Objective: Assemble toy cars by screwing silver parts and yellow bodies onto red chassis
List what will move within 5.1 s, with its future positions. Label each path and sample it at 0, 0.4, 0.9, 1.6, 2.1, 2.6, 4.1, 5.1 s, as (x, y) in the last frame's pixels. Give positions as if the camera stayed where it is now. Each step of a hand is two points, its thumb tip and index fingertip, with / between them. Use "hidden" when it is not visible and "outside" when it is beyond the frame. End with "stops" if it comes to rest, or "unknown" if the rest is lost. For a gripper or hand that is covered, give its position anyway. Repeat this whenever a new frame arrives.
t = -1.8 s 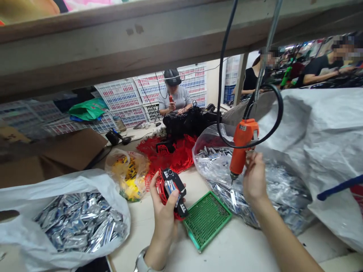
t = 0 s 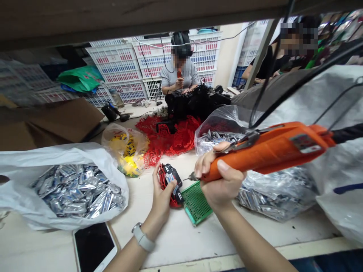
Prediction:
orange electric screwdriver: (264, 153) (225, 153) (220, 153) (226, 160) (209, 170) (254, 163) (239, 149) (221, 153)
right hand: (213, 162)/(215, 152) (195, 157)/(197, 148) (191, 158)/(192, 152) (201, 169)/(202, 160) (191, 179)/(189, 172) (212, 173)/(211, 162) (202, 158)/(201, 147) (192, 163)/(193, 153)

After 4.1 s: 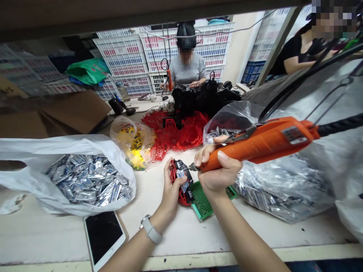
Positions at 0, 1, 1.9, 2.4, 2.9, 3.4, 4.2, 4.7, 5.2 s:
red and black toy car chassis: (181, 181) (181, 182) (177, 178) (171, 174) (172, 179) (173, 174) (178, 174) stops
orange electric screwdriver: (258, 146) (237, 150) (249, 142) (287, 128) stops
silver side part: (182, 177) (180, 177) (177, 174) (174, 171) hidden hidden hidden hidden hidden
yellow and blue car roof piece: hidden hidden hidden hidden hidden hidden (190, 171) (185, 175) (185, 181)
left hand: (183, 175)/(171, 159) (182, 177)/(171, 159) (180, 168)/(164, 156) (177, 167)/(159, 159) (181, 171)/(167, 157) (185, 174)/(164, 156) (179, 168)/(170, 160) (177, 168)/(172, 160) (177, 167)/(172, 161)
right hand: (217, 153)/(216, 142) (205, 158)/(206, 148) (230, 163)/(236, 135) (259, 170)/(262, 160) (132, 157)/(133, 152) (136, 145)/(138, 143) (188, 168)/(186, 164) (186, 173)/(181, 168) (188, 179)/(178, 168)

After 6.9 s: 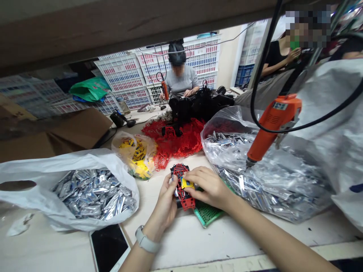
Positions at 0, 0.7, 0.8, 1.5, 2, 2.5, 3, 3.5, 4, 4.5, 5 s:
orange electric screwdriver: (271, 129) (271, 129) (271, 129) (271, 129) (271, 129) (271, 129) (275, 128) (224, 168) (220, 172) (257, 152) (227, 153)
yellow and blue car roof piece: (187, 182) (183, 184) (182, 185) (182, 184) (182, 185) (181, 186) (176, 182) (178, 183) stops
left hand: (179, 176)/(178, 172) (180, 177)/(176, 172) (180, 177)/(176, 172) (179, 177)/(175, 171) (178, 176)/(173, 171) (186, 184)/(174, 172) (179, 180)/(171, 171) (182, 182)/(173, 172) stops
right hand: (185, 190)/(183, 182) (185, 193)/(182, 187) (185, 194)/(182, 188) (183, 193)/(183, 189) (183, 192)/(181, 189) (223, 174)/(213, 170) (273, 143)/(254, 141) (204, 177)/(206, 172) (199, 183)/(202, 177) (211, 163)/(217, 157) (194, 157)/(193, 150)

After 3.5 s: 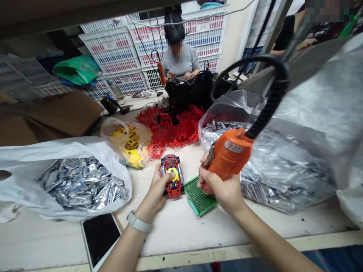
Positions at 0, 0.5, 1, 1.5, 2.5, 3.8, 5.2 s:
orange electric screwdriver: (224, 160) (219, 164) (270, 143) (229, 143) (234, 140) (225, 165) hidden
right hand: (200, 170)/(203, 164) (194, 175)/(198, 169) (210, 155)/(217, 147) (190, 148)/(190, 139) (195, 154)/(198, 147) (201, 175)/(202, 167) unknown

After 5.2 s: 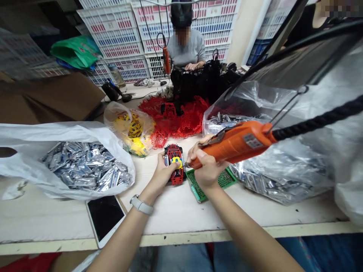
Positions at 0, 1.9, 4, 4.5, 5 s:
orange electric screwdriver: hidden (242, 145) (228, 125) (313, 98) (313, 98)
left hand: (181, 162)/(170, 154) (179, 155)/(173, 154) stops

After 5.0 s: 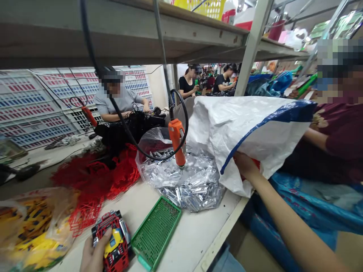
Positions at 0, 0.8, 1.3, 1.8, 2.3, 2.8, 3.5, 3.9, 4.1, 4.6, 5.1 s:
red and black toy car chassis: (113, 242) (112, 246) (111, 246) (111, 248) (109, 249) (107, 252) (109, 256) (109, 257) (109, 257) (110, 259) (111, 264)
orange electric screwdriver: (178, 143) (178, 143) (178, 143) (178, 143) (178, 143) (178, 143) (178, 143) (179, 135) (176, 138) (151, 171) (157, 200)
yellow and blue car roof piece: (113, 240) (114, 241) (113, 243) (115, 242) (112, 246) (109, 251) (108, 253) (109, 257) (109, 255) (110, 258) (111, 264)
orange-yellow car hood piece: hidden hidden (109, 222) (105, 224) (105, 220) (100, 223) (103, 227) (105, 228) (105, 227) (108, 227) (110, 231)
left hand: (114, 225)/(108, 227) (113, 227)/(109, 227) (118, 233)/(107, 228) (115, 230)/(106, 230) (103, 229)/(101, 233) (98, 233)/(98, 234) (98, 228)/(104, 229) (102, 228)/(107, 227) (105, 226)/(108, 227) (108, 225)/(110, 226) (109, 230)/(113, 230)
right hand: (227, 159)/(226, 157) (242, 158)/(237, 155) (105, 211)/(114, 219) (101, 214)/(105, 215) (102, 217)/(107, 212) (98, 230)/(100, 223) (149, 169)/(142, 173) (194, 147)/(191, 145) (164, 152)/(175, 145) (126, 210)/(132, 199) (134, 231)/(140, 223)

